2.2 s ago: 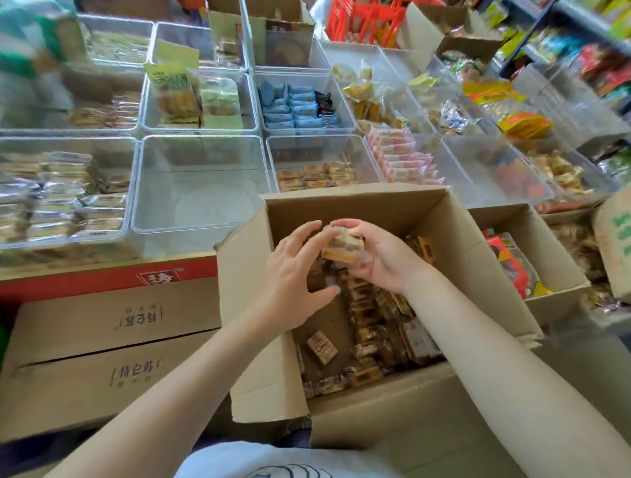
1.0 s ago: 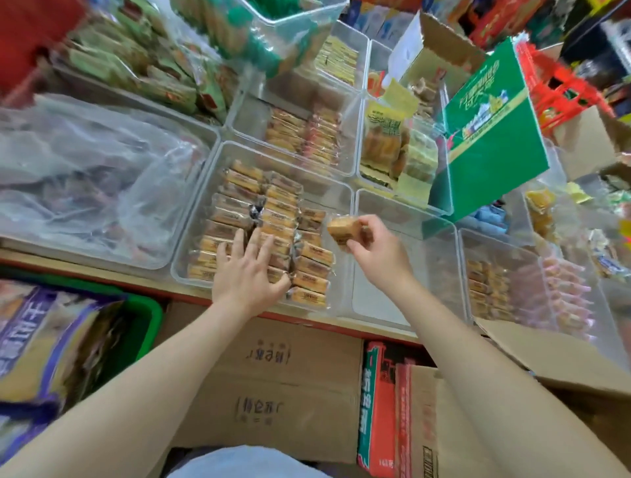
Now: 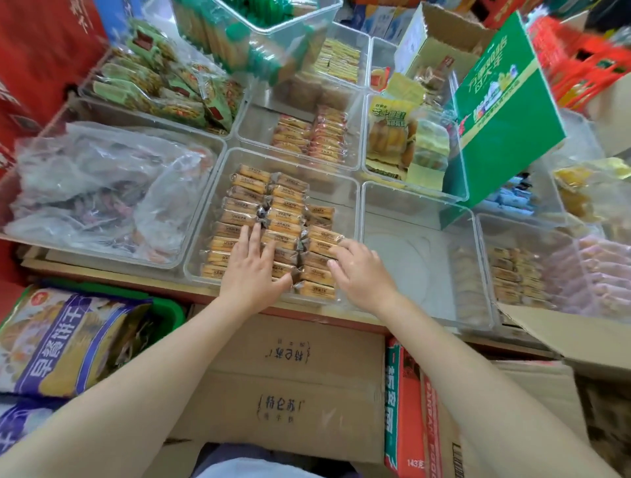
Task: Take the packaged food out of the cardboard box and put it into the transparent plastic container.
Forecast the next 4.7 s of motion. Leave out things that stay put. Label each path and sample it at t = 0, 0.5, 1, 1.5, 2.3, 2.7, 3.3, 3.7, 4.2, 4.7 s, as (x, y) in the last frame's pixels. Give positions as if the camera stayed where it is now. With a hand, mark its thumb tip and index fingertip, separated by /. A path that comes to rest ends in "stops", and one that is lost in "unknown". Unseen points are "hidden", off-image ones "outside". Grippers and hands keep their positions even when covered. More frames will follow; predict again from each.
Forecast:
wrapped brown cake: hidden hidden hidden (604, 415) (451, 291) (342, 209) (317, 226) (328, 223) stops
left hand: (293, 269)/(272, 234) (593, 452)/(580, 414) (626, 463)/(609, 428) outside (443, 287)/(436, 303) (282, 257)/(267, 230) (282, 256)/(268, 229) (330, 272)/(319, 259) outside (617, 432)/outside
right hand: (336, 258)/(334, 260) outside (595, 422)/(602, 399) (623, 405)/(610, 394) (467, 290)/(451, 287) (346, 206)/(356, 203) (335, 234)/(317, 216) (422, 271)/(405, 270) outside outside

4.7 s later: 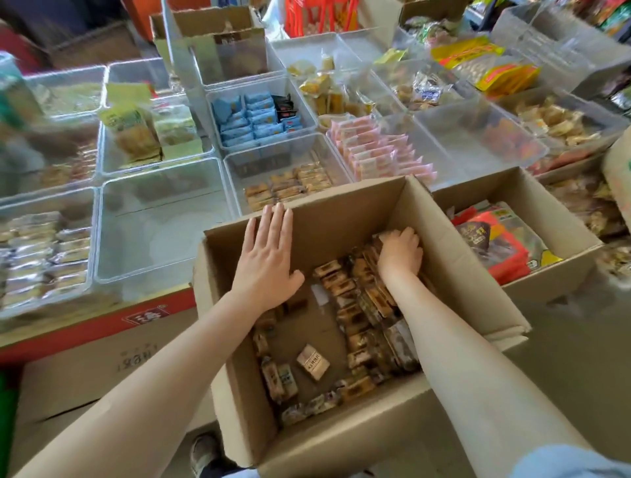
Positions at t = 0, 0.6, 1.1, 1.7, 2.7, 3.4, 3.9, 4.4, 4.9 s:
wrapped golden cake: hidden (268, 231) (65, 235) (54, 208) (77, 222) stops
wrapped golden cake: hidden hidden hidden hidden hidden hidden hidden (301, 266) (85, 262)
left hand: (302, 263)/(286, 206) (260, 233)/(256, 229) (15, 245)/(28, 247) (13, 280)/outside (10, 281)/outside (258, 261)/(262, 230) (279, 269)/(277, 267) (285, 292)/(288, 248) (53, 242)/(72, 253)
right hand: (393, 242)/(398, 231) (286, 219)/(277, 247) (57, 230)/(66, 228) (56, 210)/(53, 204) (33, 252)/(55, 237) (315, 255)/(317, 254) (393, 289)/(393, 270) (300, 243)/(300, 256) (65, 253)/(79, 248)

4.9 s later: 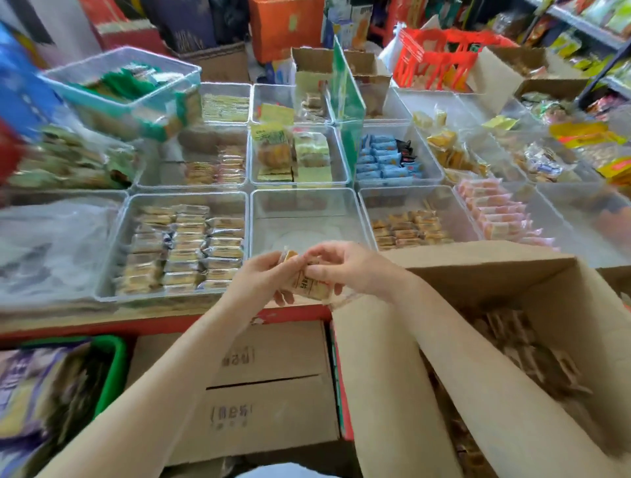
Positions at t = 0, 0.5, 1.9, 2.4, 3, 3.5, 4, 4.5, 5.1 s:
wrapped golden cake: (306, 278) (227, 215) stops
wrapped golden cake: hidden hidden hidden hidden hidden (452, 313) (283, 268) (228, 197) (219, 204)
left hand: (292, 255)/(296, 267) (170, 269)/(157, 249) (234, 294)/(230, 280) (464, 371)/(459, 360) (455, 362)/(448, 357) (464, 351)/(432, 300) (256, 258)/(255, 249) (170, 263)/(161, 245) (167, 265)/(159, 246)
right hand: (300, 268)/(300, 263) (227, 218)/(235, 208) (288, 253)/(283, 258) (486, 343)/(475, 346) (432, 390)/(427, 380) (455, 295)/(434, 288) (280, 270)/(284, 257) (227, 202)/(229, 193) (236, 201)/(227, 198)

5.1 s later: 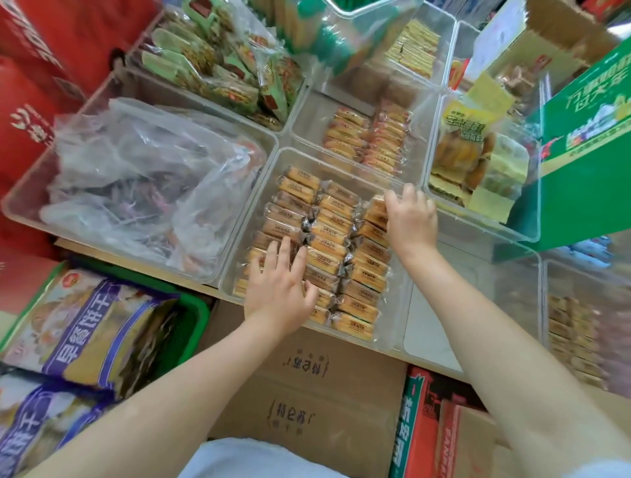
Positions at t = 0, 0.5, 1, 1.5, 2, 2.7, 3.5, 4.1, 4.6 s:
wrapped brown cake: hidden hidden hidden hidden hidden hidden (515, 450) outside (453, 342)
left hand: (310, 278)/(301, 240) (311, 279)/(302, 241) (311, 279)/(302, 241) (311, 279)/(301, 242) (319, 292)/(313, 254) outside outside outside (389, 364)/(383, 321)
right hand: (411, 220)/(400, 209) (394, 215)/(394, 209) (376, 229)/(384, 202) (348, 232)/(373, 211) (433, 325)/(423, 336) outside (509, 456)/(513, 441) outside (452, 350)/(457, 335)

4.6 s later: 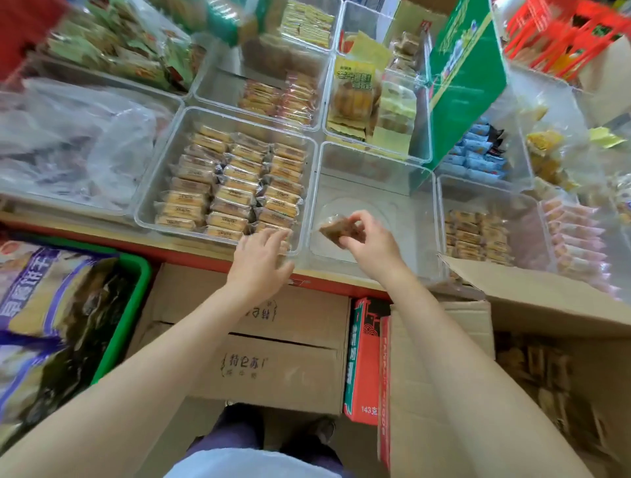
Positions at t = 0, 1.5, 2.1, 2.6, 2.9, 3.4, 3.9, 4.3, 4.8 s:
wrapped brown cake: (340, 230) (326, 261) stops
wrapped golden cake: hidden hidden (443, 332) (458, 344) (541, 348) (414, 254) (349, 231) (327, 252) (328, 250)
left hand: (291, 258)/(284, 227) (390, 300)/(393, 285) (509, 355)/(518, 306) (510, 357)/(503, 301) (508, 333)/(484, 295) (406, 244)/(398, 235) (323, 253)/(308, 217) (309, 257)/(306, 226) (331, 265)/(326, 241)
right hand: (342, 237)/(345, 225) (463, 262)/(457, 280) (444, 326)/(448, 326) (462, 337)/(459, 333) (580, 350)/(532, 332) (428, 254)/(413, 246) (353, 234)/(357, 228) (333, 248)/(330, 245) (380, 231)/(370, 235)

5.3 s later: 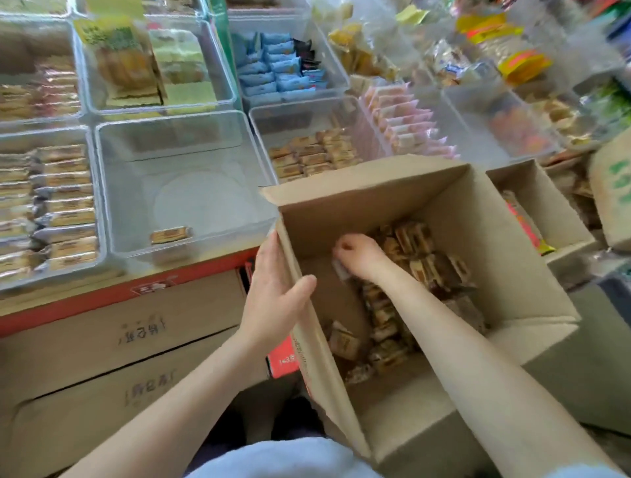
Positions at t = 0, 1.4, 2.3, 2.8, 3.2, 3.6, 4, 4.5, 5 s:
wrapped brown cake: hidden (303, 211) (162, 210) (168, 226) (164, 222) stops
wrapped brown cake: hidden hidden hidden hidden hidden hidden hidden (329, 307) (276, 235)
left hand: (312, 274)/(280, 222) (312, 229)/(269, 185) (123, 247)/(97, 217) (125, 247)/(101, 219) (128, 245)/(103, 217) (333, 292)/(280, 243) (328, 300)/(291, 238) (326, 296)/(286, 244) (249, 212)/(259, 217)
right hand: (335, 249)/(332, 258) (327, 224)/(314, 208) (166, 205)/(178, 197) (175, 216)/(166, 220) (167, 192)/(153, 200) (334, 204)/(322, 213) (333, 316)/(333, 313) (332, 316)/(333, 299) (274, 246)/(256, 207)

